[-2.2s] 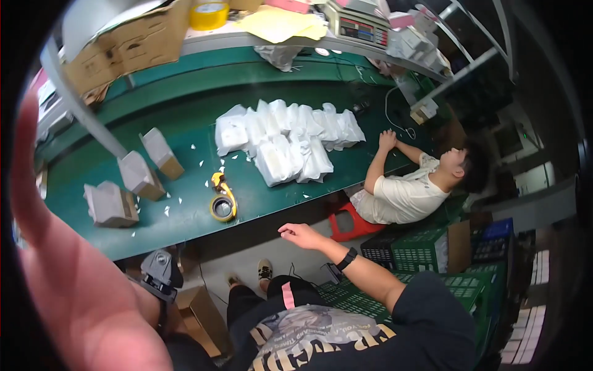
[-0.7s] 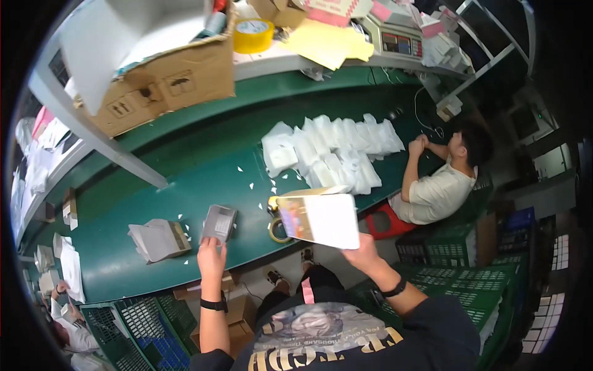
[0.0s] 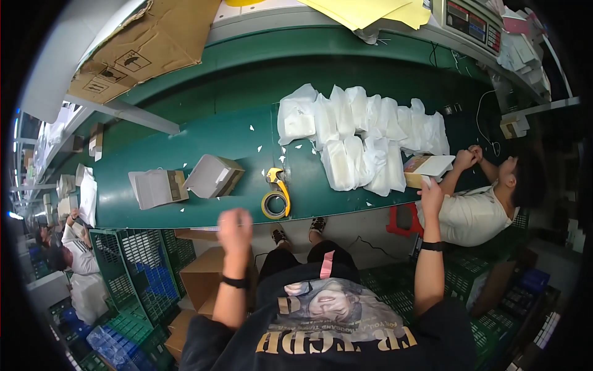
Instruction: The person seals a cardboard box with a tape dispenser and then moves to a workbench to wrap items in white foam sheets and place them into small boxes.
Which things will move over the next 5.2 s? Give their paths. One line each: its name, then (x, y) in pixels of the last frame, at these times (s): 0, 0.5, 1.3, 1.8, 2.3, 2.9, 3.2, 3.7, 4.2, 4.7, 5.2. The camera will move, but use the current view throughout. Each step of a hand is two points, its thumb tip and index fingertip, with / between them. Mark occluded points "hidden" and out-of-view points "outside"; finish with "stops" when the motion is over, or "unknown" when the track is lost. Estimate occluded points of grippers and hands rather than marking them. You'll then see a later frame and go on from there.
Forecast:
yellow tape dispenser: (276, 197) (261, 225) (197, 183) stops
item in white foam bag: (377, 167) (377, 167) (381, 168) (389, 190) (281, 190) (274, 198) (272, 196) (272, 194) (270, 198) (271, 199) (286, 183)
left hand: (250, 212)/(242, 208) (271, 247)/(263, 245) (211, 198)/(203, 195) (267, 240)/(269, 234) (267, 192)/(268, 182) (260, 217)/(264, 202) (245, 208)/(246, 197) (239, 200)/(234, 198) (238, 203)/(233, 200) (241, 215)/(237, 202) (265, 193)/(265, 183)
right hand: (425, 181)/(427, 177) (383, 192)/(391, 178) (369, 190)/(390, 182) (377, 219)/(399, 208) (288, 211)/(295, 186) (300, 227)/(300, 202) (305, 213)/(303, 204) (315, 206)/(319, 202) (311, 210)/(314, 205) (308, 221)/(318, 195) (291, 190)/(294, 185)

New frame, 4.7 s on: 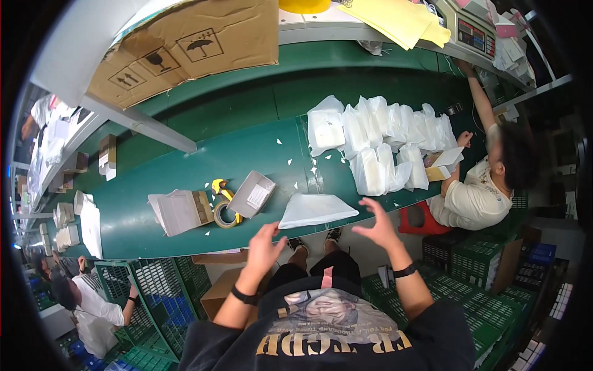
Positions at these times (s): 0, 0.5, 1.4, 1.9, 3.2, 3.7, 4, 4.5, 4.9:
small gold product box: (251, 195) (251, 195) (251, 195) (251, 195) (247, 201) (264, 213) (266, 215) (281, 200) (280, 194)
item in white foam bag: (316, 211) (321, 195) (321, 210) (283, 198) (293, 203) (315, 208) (312, 206) (293, 199) (290, 190)
left hand: (286, 231)/(281, 218) (301, 207)/(300, 197) (314, 219)/(306, 199) (260, 209)/(248, 200) (274, 223)/(269, 215) (290, 237)/(281, 223) (292, 238)/(282, 224) (288, 225)/(285, 207) (287, 218)/(280, 201)
right hand: (353, 227)/(360, 201) (327, 201)/(328, 195) (325, 212)/(327, 199) (279, 183)/(281, 171) (285, 181)/(280, 175) (304, 184)/(307, 187) (297, 182)/(301, 183) (297, 183)/(299, 179) (297, 218)/(285, 203)

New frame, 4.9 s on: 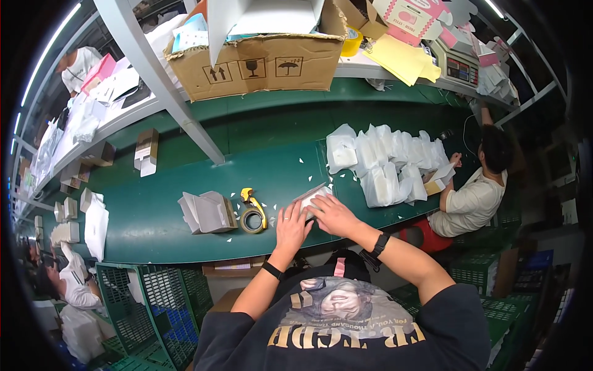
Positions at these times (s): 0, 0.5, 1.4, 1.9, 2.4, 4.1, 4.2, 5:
left hand: (310, 223)/(306, 207) (308, 226)/(304, 210) (319, 200)/(313, 201) (309, 204)/(306, 204) (322, 212)/(316, 197) (300, 232)/(287, 226) (304, 229)/(292, 223) (301, 208)/(304, 208)
right hand: (320, 222)/(311, 208) (321, 218)/(315, 202) (325, 205)/(314, 190) (324, 210)/(319, 195) (320, 198)/(318, 188) (328, 203)/(323, 195) (329, 202)/(325, 192) (318, 189)/(319, 194)

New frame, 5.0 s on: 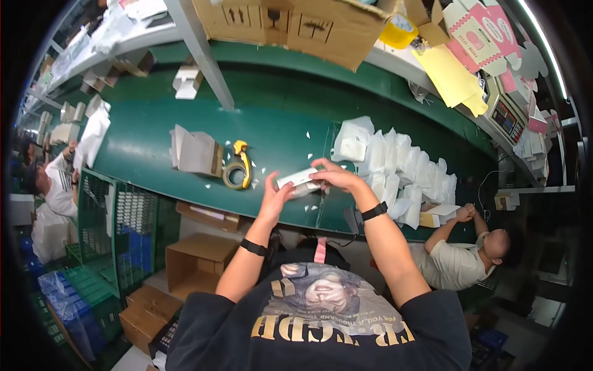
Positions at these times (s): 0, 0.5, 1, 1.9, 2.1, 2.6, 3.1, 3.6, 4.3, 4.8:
left hand: (288, 183)/(291, 185) (303, 198)/(304, 186) (286, 183)/(286, 179) (292, 204)/(292, 182) (294, 202)/(293, 180) (292, 198)/(296, 180) (293, 203)/(298, 185) (289, 197)/(291, 181) (291, 212)/(289, 200) (278, 192)/(282, 183)
right hand: (313, 171)/(312, 176) (314, 188)/(308, 176) (307, 185)/(303, 175) (311, 196)/(302, 176) (310, 197)/(302, 178) (308, 192)/(299, 176) (309, 196)/(299, 182) (309, 192)/(302, 176) (309, 183)/(312, 177) (314, 192)/(315, 194)

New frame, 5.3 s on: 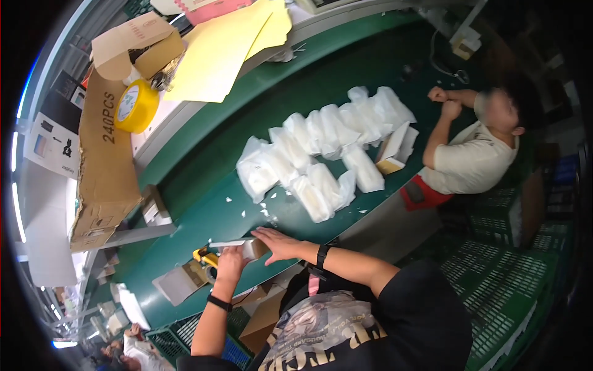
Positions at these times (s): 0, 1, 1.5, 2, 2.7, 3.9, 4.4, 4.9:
small gold product box: (243, 249) (255, 285) (281, 247) (288, 247) (269, 238) (259, 238) (253, 236) (247, 235)
item in white foam bag: hidden hidden (227, 267) (229, 261) (242, 277) (248, 264) (198, 269) (294, 268)
left hand: (248, 261)/(241, 244) (238, 311)/(230, 304) (205, 274)/(205, 262) (219, 266)/(213, 253) (242, 291)/(228, 270) (250, 281)/(235, 257) (183, 303)/(173, 280) (295, 306)/(295, 308)
right hand: (264, 261)/(255, 234) (296, 288)/(279, 263) (311, 242)/(296, 231) (316, 246)/(302, 235) (280, 243)/(274, 222) (272, 238)/(267, 227) (271, 217)/(272, 206) (312, 257)/(301, 241)

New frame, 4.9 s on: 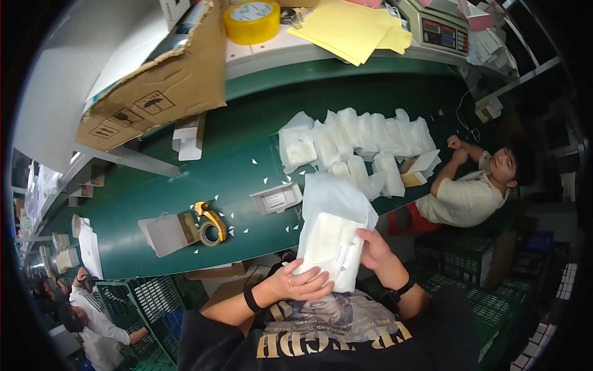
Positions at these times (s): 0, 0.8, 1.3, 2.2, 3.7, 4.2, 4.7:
small gold product box: (278, 198) (278, 198) (278, 198) (278, 198) (278, 198) (278, 198) (275, 186)
item in white foam bag: (334, 237) (319, 221) (324, 228) (321, 216) (311, 245) (291, 216) (294, 200)
left hand: (321, 278)/(327, 279) (310, 232)/(313, 224) (305, 242)/(309, 233) (307, 223)/(305, 222) (303, 241)/(289, 226) (269, 201)/(274, 198) (290, 223)/(278, 195)
right hand: (359, 228)/(340, 216) (330, 234)/(326, 210) (348, 238)/(346, 219) (329, 222)/(330, 214) (319, 237)/(324, 216) (295, 190)/(292, 195) (290, 179)/(293, 179)

